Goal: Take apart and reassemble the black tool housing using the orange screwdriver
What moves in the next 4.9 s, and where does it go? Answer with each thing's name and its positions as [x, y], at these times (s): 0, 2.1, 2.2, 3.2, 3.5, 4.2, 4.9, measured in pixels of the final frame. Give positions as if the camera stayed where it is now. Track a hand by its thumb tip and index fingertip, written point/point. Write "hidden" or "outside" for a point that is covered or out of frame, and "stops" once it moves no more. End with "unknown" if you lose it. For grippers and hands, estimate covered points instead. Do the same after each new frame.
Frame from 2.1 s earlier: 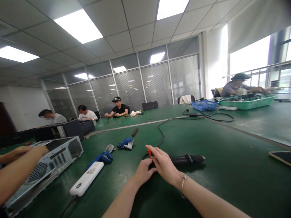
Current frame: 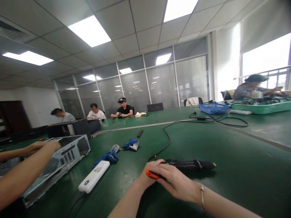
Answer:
orange-handled screwdriver: [157, 176] [176, 194] stops
corded electric driver body: [184, 166] hidden [254, 146] [258, 150] [258, 150] [258, 150] [230, 150]
black housing cover: [178, 163] hidden [249, 142] [227, 146] [213, 151] [177, 164] [175, 172]
left hand: [162, 171]/[165, 163] [160, 172]/[162, 167] [160, 171]/[163, 167] [160, 171]/[163, 168] [160, 172]/[162, 167] [163, 174]/[160, 158] [165, 181]/[164, 170]

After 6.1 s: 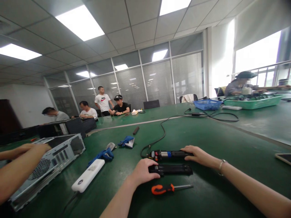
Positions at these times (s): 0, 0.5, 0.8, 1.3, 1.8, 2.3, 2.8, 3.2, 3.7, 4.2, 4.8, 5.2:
orange-handled screwdriver: [169, 188] [169, 188] [169, 188] [169, 188] [169, 188] [169, 188] [169, 188] [169, 188] [169, 188] [169, 188] [169, 188] [159, 178]
corded electric driver body: [175, 155] [172, 156] [172, 156] [170, 160] [169, 159] [169, 159] [169, 158] [168, 157] [168, 158] [167, 158] [168, 162] [172, 159]
black housing cover: [170, 170] [170, 171] [170, 166] [166, 157] [165, 155] [164, 156] [164, 154] [164, 153] [164, 155] [163, 155] [163, 160] [167, 158]
left hand: [160, 179]/[159, 167] [161, 181]/[160, 168] [160, 174]/[160, 161] [157, 163]/[157, 153] [153, 162]/[155, 152] [150, 161]/[155, 154] [150, 158]/[154, 151] [148, 156]/[153, 151] [150, 158]/[153, 151] [152, 163]/[153, 154] [155, 168]/[156, 157] [155, 165]/[157, 156]
right hand: [185, 158]/[180, 151] [184, 156]/[180, 149] [183, 173]/[175, 160] [180, 160]/[172, 153] [180, 158]/[171, 151] [179, 158]/[170, 152] [177, 157]/[169, 151] [177, 156]/[169, 150] [176, 157]/[170, 151] [173, 159]/[169, 152] [171, 167]/[167, 157] [157, 185]/[156, 178]

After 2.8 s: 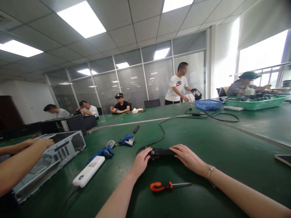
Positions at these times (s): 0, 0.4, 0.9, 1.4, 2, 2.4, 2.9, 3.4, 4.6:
orange-handled screwdriver: [168, 186] [168, 186] [168, 186] [168, 186] [168, 186] [158, 175] [170, 145] [162, 153] [158, 156]
left hand: [149, 156]/[153, 149] [148, 153]/[152, 149] [149, 156]/[153, 149] [152, 161]/[153, 152] [154, 165]/[155, 155] [154, 163]/[156, 154] [155, 163]/[157, 153] [155, 163]/[157, 153] [156, 162]/[157, 155]
right hand: [176, 155]/[169, 149] [176, 154]/[169, 149] [175, 156]/[169, 150] [172, 157]/[169, 151] [170, 165]/[166, 155] [156, 182]/[155, 175] [170, 149]/[171, 137] [163, 156]/[159, 146] [162, 160]/[153, 150]

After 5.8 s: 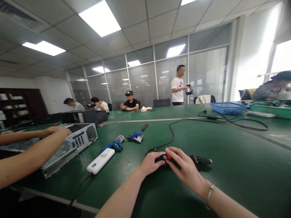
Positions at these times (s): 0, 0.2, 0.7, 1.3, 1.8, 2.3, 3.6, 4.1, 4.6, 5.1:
right hand: [171, 161]/[165, 149] [173, 159]/[167, 148] [172, 159]/[167, 148] [172, 159]/[167, 149] [172, 157]/[167, 148] [173, 157]/[168, 146] [174, 158]/[170, 144] [172, 159]/[167, 147] stops

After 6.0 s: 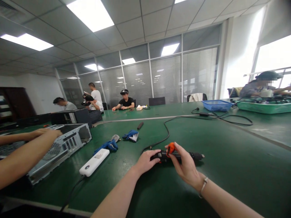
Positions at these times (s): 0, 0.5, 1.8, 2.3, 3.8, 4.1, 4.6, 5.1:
orange-handled screwdriver: [170, 149] [161, 180] [165, 137] [165, 141] [162, 145] stops
right hand: [172, 156]/[173, 144] [165, 185]/[150, 173] [164, 140]/[164, 129] [165, 143]/[163, 132] [164, 148]/[159, 138] stops

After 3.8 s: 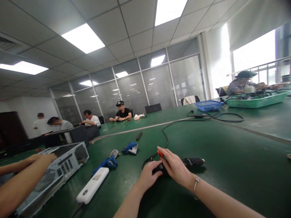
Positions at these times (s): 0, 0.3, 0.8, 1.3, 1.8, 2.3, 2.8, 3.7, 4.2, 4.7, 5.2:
orange-handled screwdriver: [161, 155] [161, 155] [160, 154] [162, 155] [165, 154] [154, 166] [156, 165] [154, 165] [152, 166] [155, 165] hidden
black housing cover: [169, 166] [169, 166] [169, 166] [168, 165] [171, 165] [179, 164] stops
left hand: [163, 174]/[165, 164] [163, 175]/[164, 164] [163, 174]/[164, 162] [161, 175]/[160, 164] [162, 175]/[161, 163] [161, 173]/[163, 172] [160, 173]/[163, 172] [160, 172]/[163, 169] [160, 172]/[163, 170] [160, 173]/[164, 170] [161, 173]/[164, 168]
right hand: [163, 159]/[157, 148] [164, 159]/[157, 149] [164, 159]/[157, 147] [164, 159]/[157, 148] [167, 159]/[164, 149] [158, 167]/[150, 159] stops

